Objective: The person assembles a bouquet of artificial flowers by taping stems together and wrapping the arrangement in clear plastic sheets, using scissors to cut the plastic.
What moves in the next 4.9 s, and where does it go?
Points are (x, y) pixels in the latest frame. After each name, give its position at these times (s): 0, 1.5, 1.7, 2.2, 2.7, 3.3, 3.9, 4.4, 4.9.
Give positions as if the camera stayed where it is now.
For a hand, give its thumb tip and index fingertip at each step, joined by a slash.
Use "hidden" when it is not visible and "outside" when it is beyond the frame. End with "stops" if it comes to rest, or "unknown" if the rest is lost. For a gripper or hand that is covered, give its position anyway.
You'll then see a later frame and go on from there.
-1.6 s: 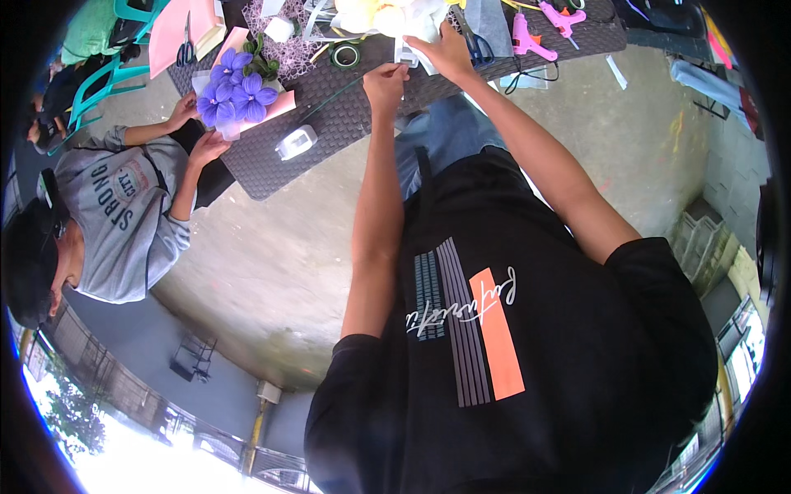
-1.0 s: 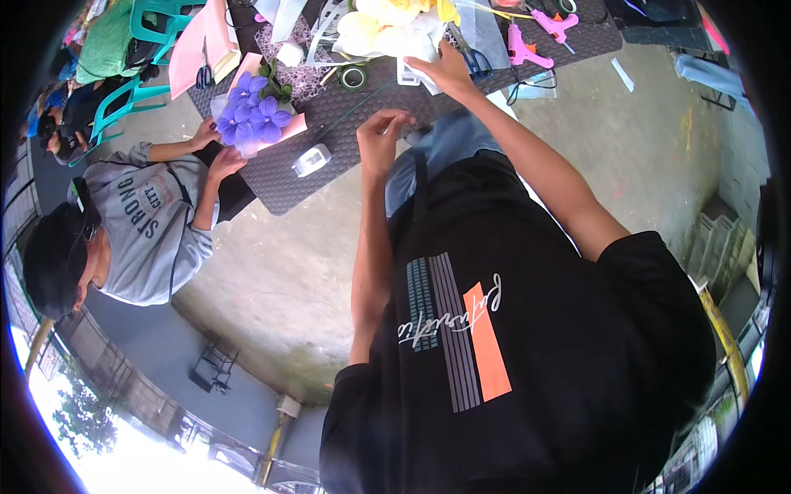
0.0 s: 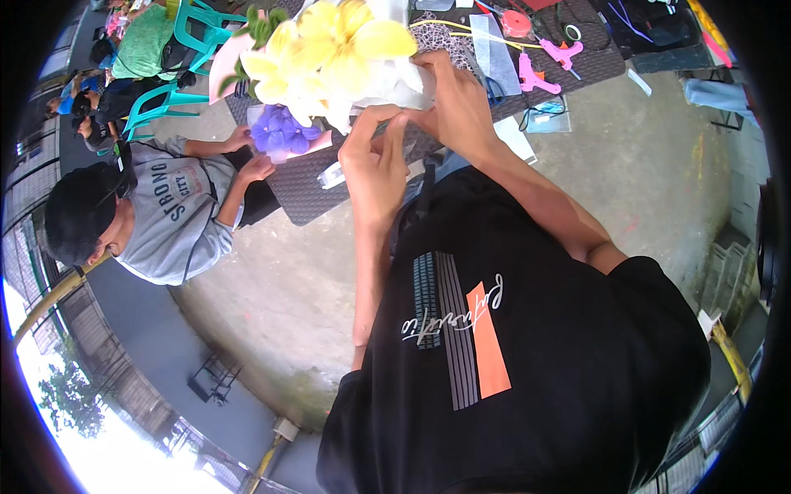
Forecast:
yellow and white flower bouquet in white wrap: (352, 68) (343, 65) (344, 74) (357, 50) (366, 46) (362, 55) (377, 53) (441, 47) (437, 49)
strip of clear tape: (408, 116) hidden hidden (419, 131) (417, 129) (410, 96) (412, 105) (394, 119) (372, 118)
left hand: (408, 119)/(410, 117) (420, 105)/(404, 114) (413, 119)/(405, 120) (411, 122)/(412, 120) (410, 126)/(416, 114) (412, 102)/(409, 94) (416, 101)/(401, 95) (382, 116)/(384, 108) (358, 131)/(364, 112)
right hand: (417, 107)/(429, 59) (419, 108)/(427, 79) (421, 109)/(426, 80) (430, 88)/(444, 58) (434, 82)/(450, 50) (420, 94)/(447, 58) (423, 99)/(438, 53) (468, 65)/(480, 14) (467, 58)/(460, 29)

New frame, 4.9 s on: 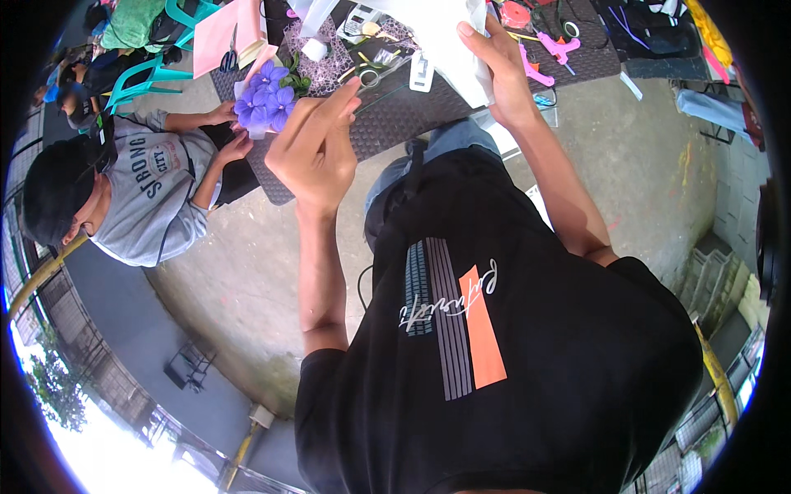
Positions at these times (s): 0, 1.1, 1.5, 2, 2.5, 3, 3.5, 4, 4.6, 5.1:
yellow and white flower bouquet in white wrap: (439, 27) (410, 34) (423, 27) (419, 39) (437, 49) (444, 66) (451, 69) (484, 67) (531, 59) (466, 68)
strip of clear tape: (368, 86) (416, 109) (389, 82) (417, 83) (426, 84) (420, 92) (401, 98) (361, 102) (272, 138) (447, 102)
left hand: (352, 100)/(361, 80) (415, 134)/(415, 143) (373, 106)/(368, 91) (420, 92)/(408, 71) (442, 96)/(427, 72) (410, 101)/(414, 92) (398, 102)/(398, 101) (330, 124)/(325, 121) (271, 156)/(264, 150) (446, 109)/(448, 94)
right hand: (471, 37)/(464, 10) (437, 38)/(432, 29) (461, 40)/(457, 23) (459, 48)/(442, 31) (473, 51)/(441, 39) (477, 54)/(441, 51) (479, 56)/(450, 58) (502, 50)/(474, 38) (558, 43)/(527, 30) (507, 55)/(456, 56)

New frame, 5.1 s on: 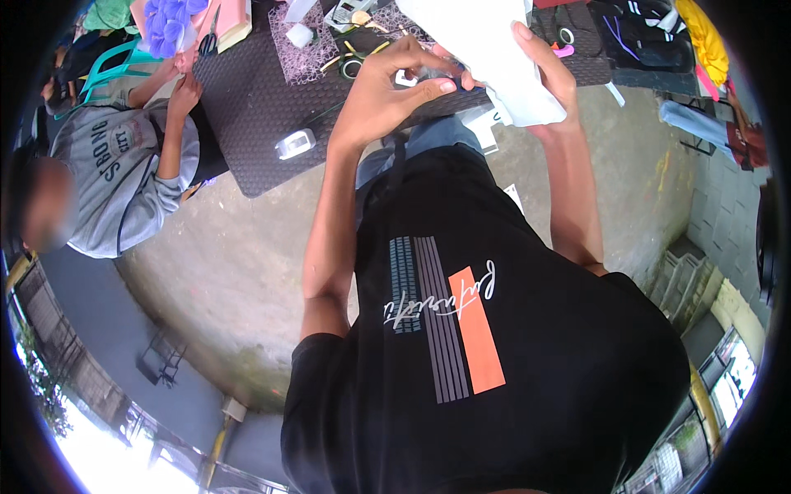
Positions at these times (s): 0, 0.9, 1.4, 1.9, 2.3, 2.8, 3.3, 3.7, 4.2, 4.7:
yellow and white flower bouquet in white wrap: (482, 40) (465, 43) (557, 105) outside outside outside (516, 13) (535, 27) (559, 22) (578, 38)
strip of clear tape: (452, 77) hidden hidden hidden (483, 59) (451, 53) (471, 73) (478, 69) (486, 80) (478, 78)
left hand: (451, 84)/(454, 68) (430, 66)/(438, 63) (441, 70)/(447, 51) (461, 28)/(459, 19) (481, 37)/(466, 35) (450, 43)/(440, 45) (481, 61)/(470, 63) (480, 61)/(469, 60) (482, 59)/(472, 58) (467, 67)/(469, 60)
right hand: (532, 30)/(470, 26) (544, 60)/(465, 51) (539, 66)/(538, 52) (532, 61)/(534, 17) (515, 43)/(513, 16) (537, 41)/(493, 24) (548, 42)/(474, 24) (532, 73)/(482, 33) (505, 68)/(469, 29) (507, 70)/(475, 28)

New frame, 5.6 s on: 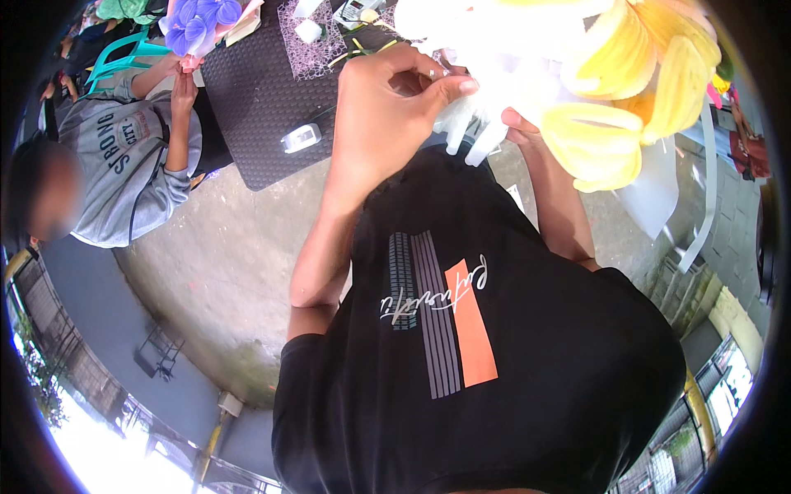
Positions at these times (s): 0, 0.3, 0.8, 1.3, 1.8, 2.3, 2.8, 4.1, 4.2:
yellow and white flower bouquet in white wrap: (569, 74) (559, 64) (554, 60) (533, 67) (526, 70) (534, 65) (534, 54) (516, 65) (515, 65)
strip of clear tape: (455, 72) (457, 80) (461, 97) (437, 95) (449, 97) (417, 85) hidden hidden hidden
left hand: (469, 88)/(455, 84) (465, 79)/(466, 79) (459, 109)/(461, 86) (431, 79)/(438, 90) (450, 98)/(439, 87) (385, 70)/(402, 73) (383, 74)/(402, 66) (447, 144)/(427, 131) (448, 140)/(421, 133)
right hand: (535, 100)/(499, 31) (543, 112)/(479, 37) (517, 103)/(460, 29) (492, 99)/(466, 47) (490, 89)/(487, 34) (492, 87)/(455, 43) (498, 85)/(461, 42) (494, 94)/(463, 44) (496, 94)/(464, 44)

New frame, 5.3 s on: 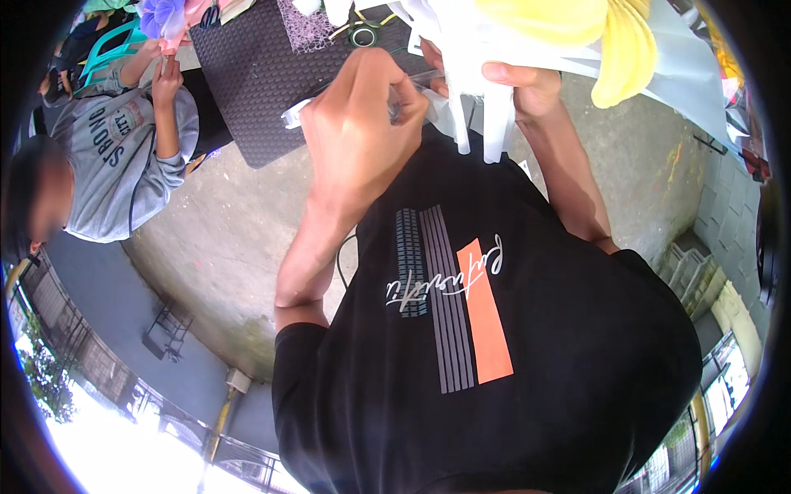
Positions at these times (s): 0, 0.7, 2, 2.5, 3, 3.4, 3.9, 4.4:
yellow and white flower bouquet in white wrap: (525, 35) (508, 27) (446, 31) (434, 39) (436, 20) (460, 1) (415, 4) (367, 35)
strip of clear tape: (423, 79) (419, 63) (365, 76) (358, 70) hidden hidden hidden hidden
left hand: (406, 90)/(399, 92) (410, 79)/(425, 80) (334, 82)/(331, 77) (333, 68)/(323, 62) (394, 71)/(392, 57) (419, 61)/(400, 47) (445, 95)/(422, 47) (381, 93)/(365, 60)
right hand: (493, 65)/(448, 18) (490, 58)/(441, 14) (445, 66)/(383, 38) (441, 68)/(362, 41) (447, 54)/(357, 29) (439, 50)/(400, 28) (455, 71)/(448, 62) (461, 45)/(457, 38)

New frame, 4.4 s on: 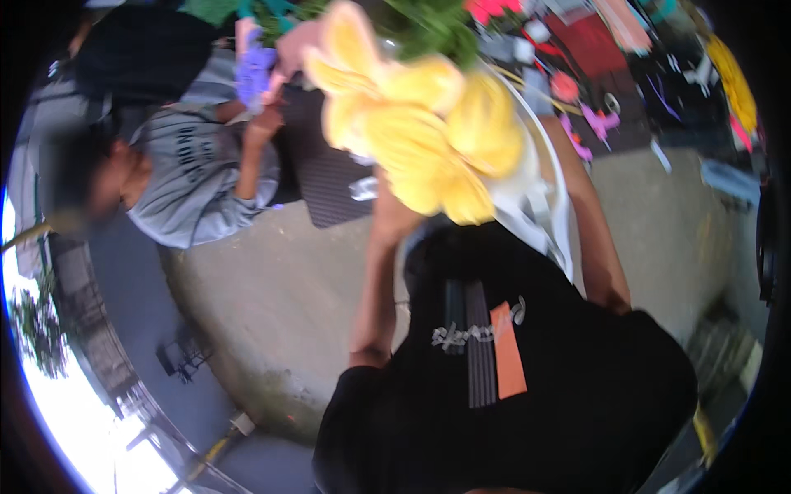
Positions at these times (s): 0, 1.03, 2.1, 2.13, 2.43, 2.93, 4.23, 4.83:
yellow and white flower bouquet in white wrap: (439, 130) (445, 97) (507, 105) (508, 106) (479, 108) (464, 118) (496, 108) (488, 90)
strip of clear tape: hidden (468, 142) (489, 153) (490, 154) (498, 144) (489, 141) (485, 152) (481, 147)
left hand: (446, 180)/(436, 151) (470, 144)/(445, 149) (501, 156)/(471, 130) (502, 157)/(472, 131) (487, 151)/(468, 143) (478, 152)/(446, 143) (487, 156)/(475, 138) (486, 156)/(472, 140)
right hand: (510, 144)/(508, 138) (487, 150)/(479, 141) (507, 156)/(496, 156) (508, 156)/(498, 157) (508, 154)/(506, 155) (500, 153)/(507, 142) (498, 153)/(501, 155) (500, 147)/(498, 143)

